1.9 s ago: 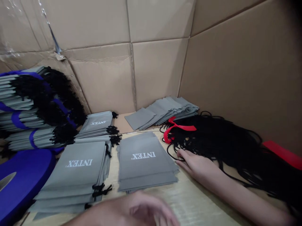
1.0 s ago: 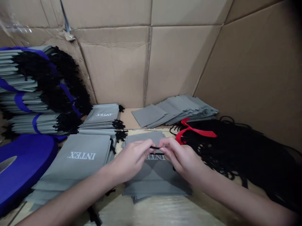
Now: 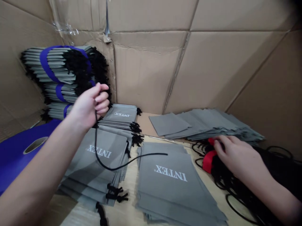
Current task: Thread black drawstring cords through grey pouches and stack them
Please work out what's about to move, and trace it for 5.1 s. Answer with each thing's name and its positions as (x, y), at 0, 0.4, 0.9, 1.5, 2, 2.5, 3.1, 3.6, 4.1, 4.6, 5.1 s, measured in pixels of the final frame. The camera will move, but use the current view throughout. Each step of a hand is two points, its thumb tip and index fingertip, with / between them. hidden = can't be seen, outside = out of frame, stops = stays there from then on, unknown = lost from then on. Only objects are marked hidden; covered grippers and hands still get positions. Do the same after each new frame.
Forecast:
black drawstring cord: (111, 169) (113, 166) (108, 150) (109, 150) (110, 149) (110, 150) (122, 167) (170, 196) (159, 190) (171, 185) (238, 170)
long metal threading needle: (156, 137) (159, 138) (154, 134) (160, 139) (162, 140) (164, 142) (201, 155) outside (214, 216) (289, 193) hidden
left hand: (104, 86)/(108, 90) (152, 134)/(154, 142) (151, 140)/(153, 148) (150, 137)/(151, 143) (150, 137)/(152, 142) (152, 138)/(152, 141) (149, 133)/(147, 141) (191, 177)/(185, 183) (175, 176)/(180, 182) (166, 157)/(172, 146) outside/(194, 198)
right hand: (212, 142)/(210, 141) (165, 138)/(166, 138) (165, 135)/(162, 136) (165, 140)/(163, 142) (165, 142)/(162, 142) (167, 143)/(161, 142) (172, 151)/(163, 149) (166, 206)/(169, 194) (167, 198)/(163, 189) (201, 169)/(195, 168) (291, 151)/(281, 150)

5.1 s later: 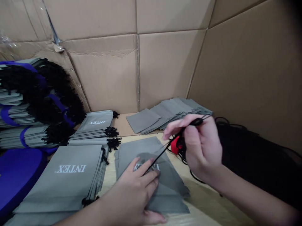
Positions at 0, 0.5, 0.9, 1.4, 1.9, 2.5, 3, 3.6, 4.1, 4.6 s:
black drawstring cord: (165, 149) (170, 162) (160, 160) (159, 161) (159, 161) (164, 155) (164, 156) (164, 144) (161, 148) (161, 151)
long metal threading needle: (191, 123) (225, 117) (195, 165) (198, 167) (197, 172) (200, 174) (200, 177) (206, 170) (201, 166) (201, 167)
grey INTEX pouch: (147, 168) (147, 168) (147, 168) (141, 165) (137, 163) (133, 156) (135, 157) (142, 142) (138, 141) (139, 142)
left hand: (168, 225)/(161, 182) (160, 216)/(147, 185) (155, 195)/(155, 177) (152, 188)/(154, 184) (153, 194)/(159, 183) (141, 177)/(149, 173) (142, 177)/(150, 171) (151, 154)/(156, 152) (150, 158)/(153, 156) (153, 164)/(157, 160)
right hand: (190, 125)/(185, 125) (208, 121)/(198, 120) (170, 176)/(162, 170) (174, 170)/(164, 164) (168, 173)/(160, 167) (163, 175)/(156, 165) (167, 178)/(152, 167) (170, 163)/(158, 153) (168, 163)/(158, 153) (167, 163)/(158, 154)

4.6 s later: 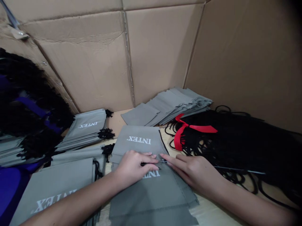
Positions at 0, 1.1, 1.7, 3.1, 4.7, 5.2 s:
black drawstring cord: (164, 151) hidden (167, 160) (162, 158) (176, 172) (169, 166)
long metal threading needle: (212, 166) hidden (217, 168) (219, 173) (173, 160) (172, 160)
grey INTEX pouch: (138, 144) (143, 143) (145, 144) (138, 144) (134, 145) (132, 146)
left hand: (157, 168)/(160, 162) (153, 164)/(160, 161) stops

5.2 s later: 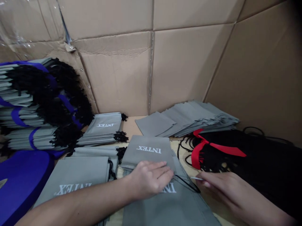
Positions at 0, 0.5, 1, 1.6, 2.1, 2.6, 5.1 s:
black drawstring cord: (185, 183) (196, 169) (207, 155) (205, 159) (207, 163) (201, 163) (147, 134)
long metal threading needle: (189, 177) (187, 162) (186, 149) (181, 151) (178, 153) (175, 152) hidden
grey INTEX pouch: (148, 153) (154, 153) (169, 143) (171, 147) (172, 149) (172, 150) hidden
left hand: (169, 177)/(173, 172) (167, 169)/(170, 161) (151, 141)/(150, 142) (153, 145)/(152, 146) (154, 147)/(155, 147) (152, 145)/(148, 142) (141, 128)/(140, 137)

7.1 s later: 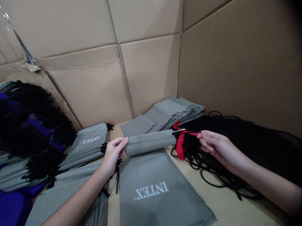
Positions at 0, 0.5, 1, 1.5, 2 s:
black drawstring cord: (189, 132) (197, 129) (180, 140) (135, 164) (151, 131)
long metal threading needle: (172, 132) (171, 131) (179, 136) (168, 149) (171, 125)
grey INTEX pouch: (150, 143) (150, 141) (152, 144) (160, 157) (174, 135)
left hand: (129, 139)/(129, 145) (129, 138)/(128, 144) (130, 139)/(130, 143) (140, 148)/(140, 144) (229, 202)/(225, 191)
right hand: (198, 133)/(199, 139) (217, 125)/(215, 131) (210, 128)/(199, 129) (181, 151)/(175, 148) (199, 136)/(192, 133)

